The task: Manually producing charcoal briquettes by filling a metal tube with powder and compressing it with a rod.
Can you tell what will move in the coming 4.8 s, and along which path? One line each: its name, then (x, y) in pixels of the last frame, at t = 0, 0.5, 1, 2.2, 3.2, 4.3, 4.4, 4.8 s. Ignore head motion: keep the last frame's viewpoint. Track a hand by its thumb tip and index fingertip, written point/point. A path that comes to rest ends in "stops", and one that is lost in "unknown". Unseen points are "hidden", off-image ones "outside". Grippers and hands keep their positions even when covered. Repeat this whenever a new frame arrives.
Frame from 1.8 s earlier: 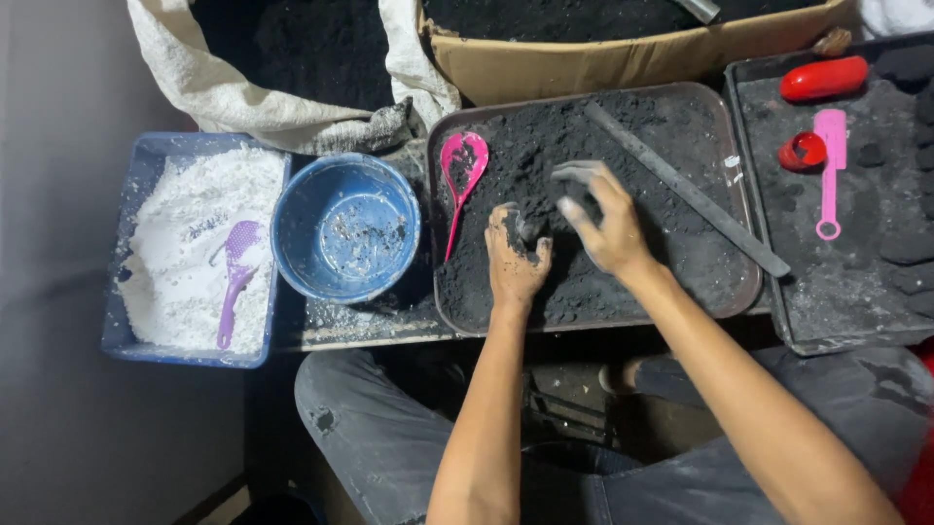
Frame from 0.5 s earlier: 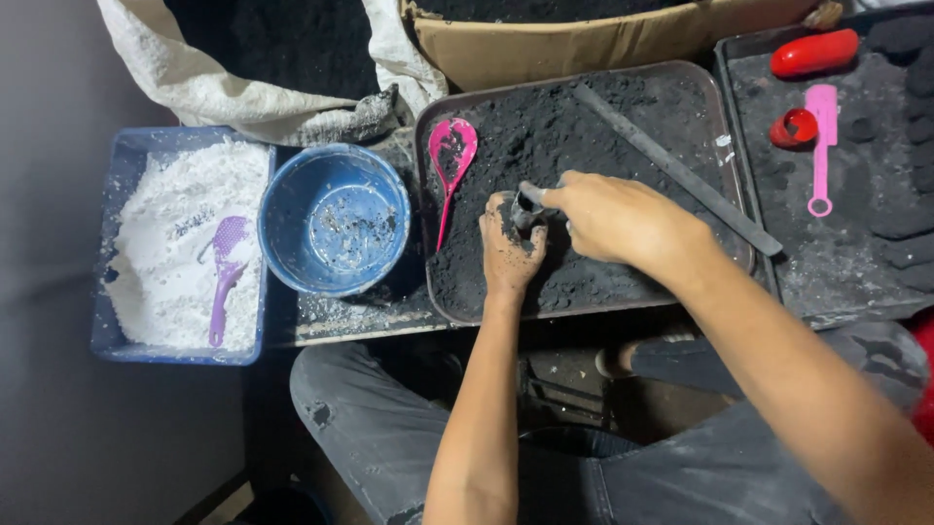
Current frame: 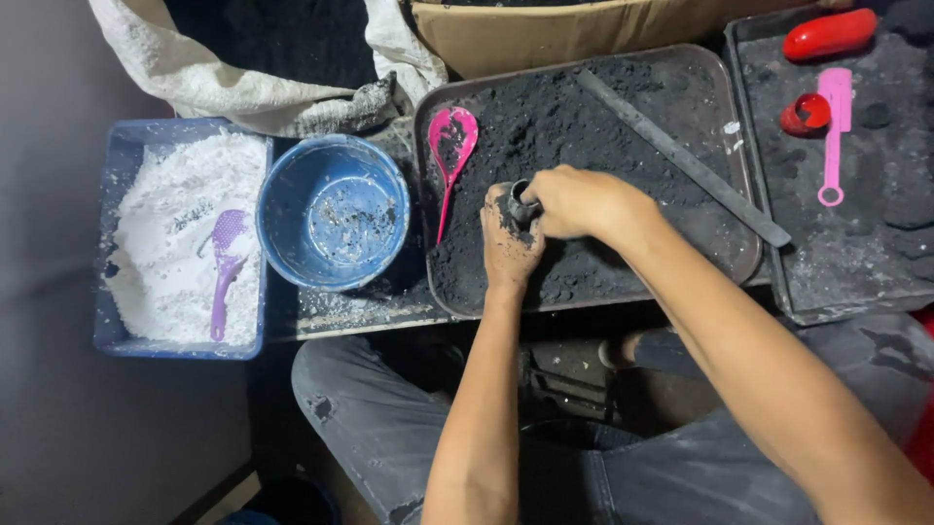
left hand: (539, 214)/(521, 192) (538, 218)/(515, 196) (541, 212)/(522, 196) (549, 211)/(502, 178) (542, 211)/(527, 195) (536, 217)/(520, 196) stops
right hand: (546, 225)/(533, 216) (562, 262)/(567, 191) (577, 217)/(583, 218) (507, 172)/(498, 171) (586, 217)/(549, 197) (556, 254)/(539, 215) (552, 260)/(537, 222) (542, 235)/(526, 213)

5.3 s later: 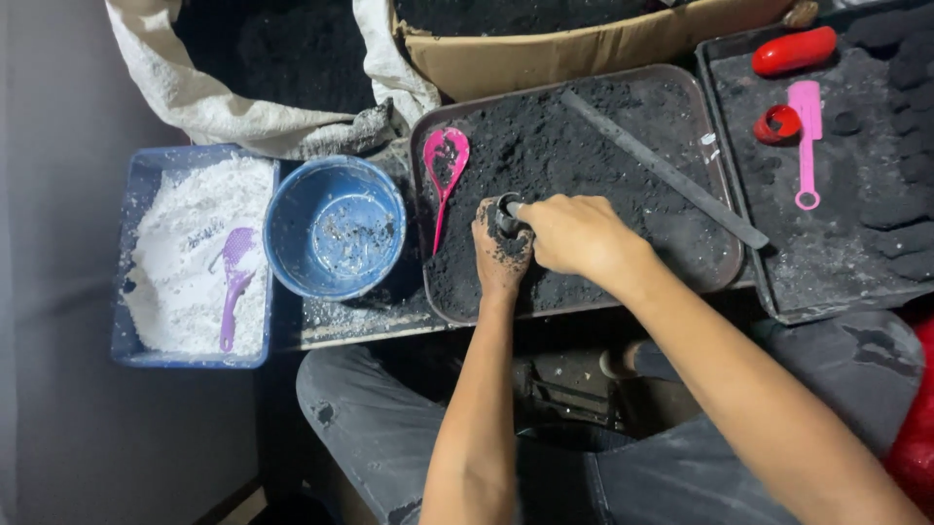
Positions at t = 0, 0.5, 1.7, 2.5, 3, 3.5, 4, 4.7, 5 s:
long dark gray rod: (664, 169) (654, 167) (686, 83) (560, 114) (549, 130) (522, 122) (542, 92) (535, 78) (535, 82)
left hand: (522, 220)/(506, 202) (518, 217)/(508, 210) (524, 222)/(510, 209) (523, 222)/(509, 205) (467, 252)/(481, 228) (534, 190)/(514, 214) (527, 205)/(509, 210) (523, 200)/(511, 207) (521, 195)/(502, 213)
right hand: (539, 239)/(528, 223) (650, 207)/(657, 167) outside/(727, 15) (515, 28)/(562, 123) (499, 87)/(515, 137) (460, 89)/(477, 125) (524, 78)/(539, 57) outside/(589, 40) outside/(590, 36)

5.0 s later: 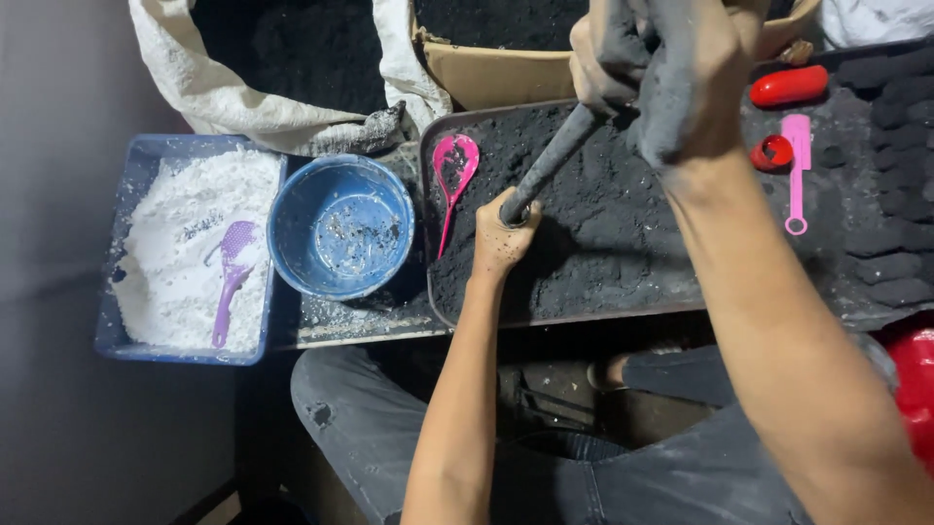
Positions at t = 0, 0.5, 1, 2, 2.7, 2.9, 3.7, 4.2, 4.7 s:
long dark gray rod: (601, 99) (616, 107) (587, 110) (574, 113) (537, 124) (542, 113) (555, 131) (530, 141) (513, 168)
left hand: (536, 205)/(517, 222) (535, 208)/(518, 223) (536, 208)/(516, 223) (532, 250)/(490, 208) (535, 216)/(524, 218) (540, 218)/(521, 207) (526, 226)/(517, 230) stops
right hand: outside/(651, 60) outside/(681, 58) (644, 10)/(595, 99) (594, 34)/(577, 105) (622, 118)/(617, 142) (566, 69)/(573, 128) (513, 85)/(545, 67) (486, 101)/(497, 102) (483, 180)/(513, 177)

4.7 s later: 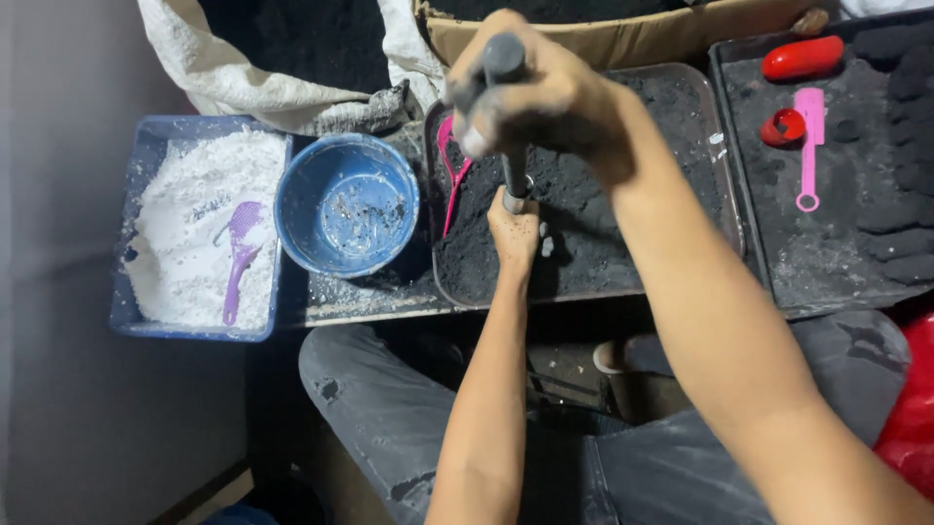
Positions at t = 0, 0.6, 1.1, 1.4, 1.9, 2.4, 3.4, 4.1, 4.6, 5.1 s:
short metal tube: (515, 201) (517, 200) (517, 200) (513, 201) (519, 199) (519, 197) (531, 258) (534, 261) (511, 167) (539, 142)
long dark gray rod: (511, 121) (554, 95) (517, 120) (540, 108) (578, 93) (616, 108) (742, 205) (671, 276) (625, 249) (607, 282)
left hand: (527, 207)/(526, 204) (524, 205)/(526, 202) (525, 206)/(527, 204) (526, 204)/(529, 197) (528, 208)/(530, 194) (527, 210)/(526, 192) (546, 216)/(519, 214) (551, 227)/(535, 216) (500, 125)/(481, 141) (525, 96)/(534, 117)
right hand: (481, 133)/(512, 132) outside/(531, 22) (467, 109)/(479, 98) (501, 42)/(511, 77) (560, 65)/(572, 47) (582, 62)/(614, 97) (919, 220)/(863, 228) (711, 322)/(698, 295) (652, 307)/(655, 303) (655, 351)/(652, 335)

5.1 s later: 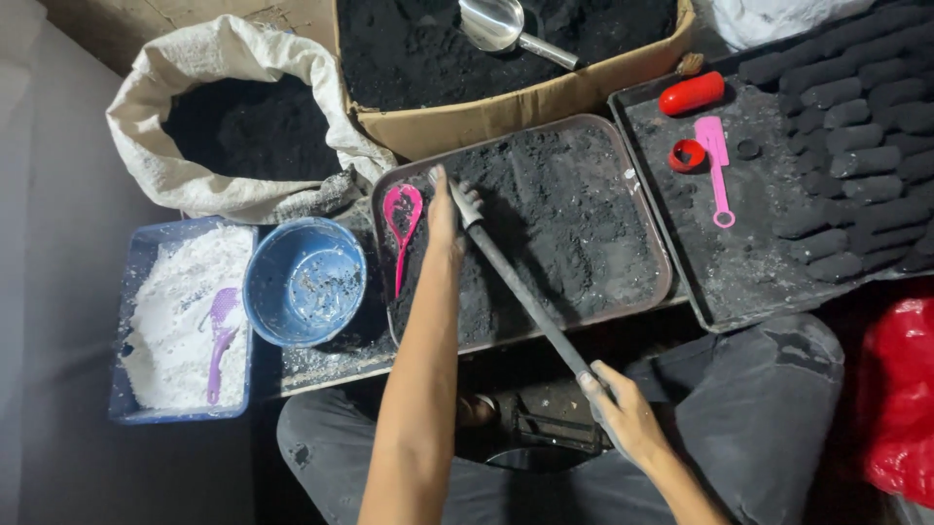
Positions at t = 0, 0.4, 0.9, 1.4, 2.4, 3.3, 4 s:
short metal tube: (461, 201) (474, 220) (476, 225) (475, 227) (555, 202) stops
long dark gray rod: (540, 318) (539, 320) (535, 328) (533, 335) (585, 302) (583, 285) (584, 292)
cylindrical charcoal briquette: hidden hidden hidden hidden (470, 193) (485, 182) (618, 253)
left hand: (439, 166)/(454, 181) (471, 195)/(475, 206) (478, 208)/(479, 213) (477, 209)/(481, 214) (484, 197)/(465, 171) (497, 208)/(481, 146) (600, 292)/(631, 220)
right hand: (585, 378)/(593, 362) (568, 365)/(578, 353) (557, 368)/(567, 359) (550, 366)/(555, 389) (584, 314)/(581, 329) (582, 310)/(613, 296) (629, 271)/(633, 261)

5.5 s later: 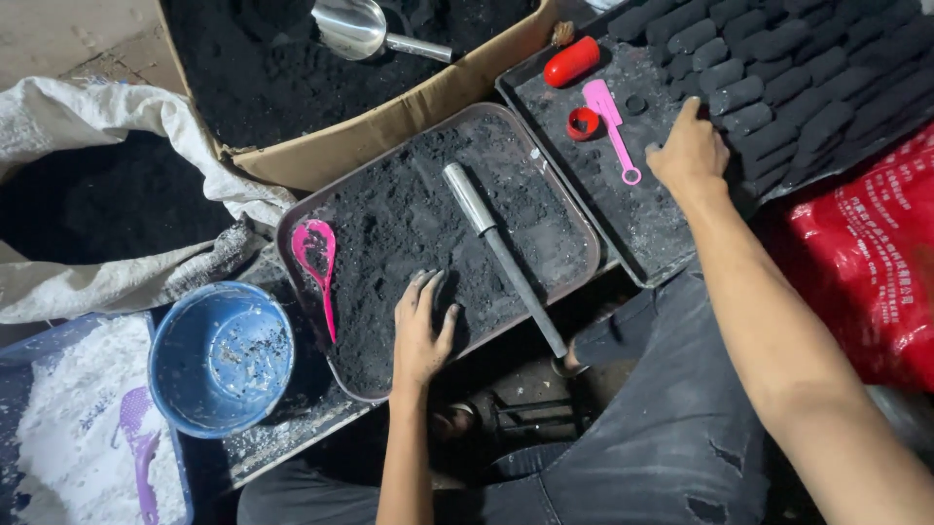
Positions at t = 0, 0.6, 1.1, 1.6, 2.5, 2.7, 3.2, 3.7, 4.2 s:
short metal tube: (468, 198) (468, 198) (468, 198) (468, 198) (467, 200) (438, 211) (274, 227) (352, 320) (349, 316)
long dark gray rod: (520, 284) (520, 284) (520, 284) (520, 284) (523, 281) (514, 275) (497, 226) (521, 219) (521, 219)
left hand: (453, 308)/(440, 275) (455, 308)/(429, 272) (455, 306)/(433, 273) (457, 307)/(437, 272) (447, 285)/(457, 246) (448, 243)/(467, 219) (299, 233)/(288, 214) (366, 308)/(348, 304) (361, 308)/(345, 304)
right hand: (650, 148)/(699, 101) (645, 174)/(667, 123) (662, 176)/(660, 137) (669, 168)/(677, 135) (510, 283)/(519, 265) (509, 285)/(512, 262) (528, 263)/(531, 243) (469, 283)/(471, 235) (407, 300)/(389, 255)

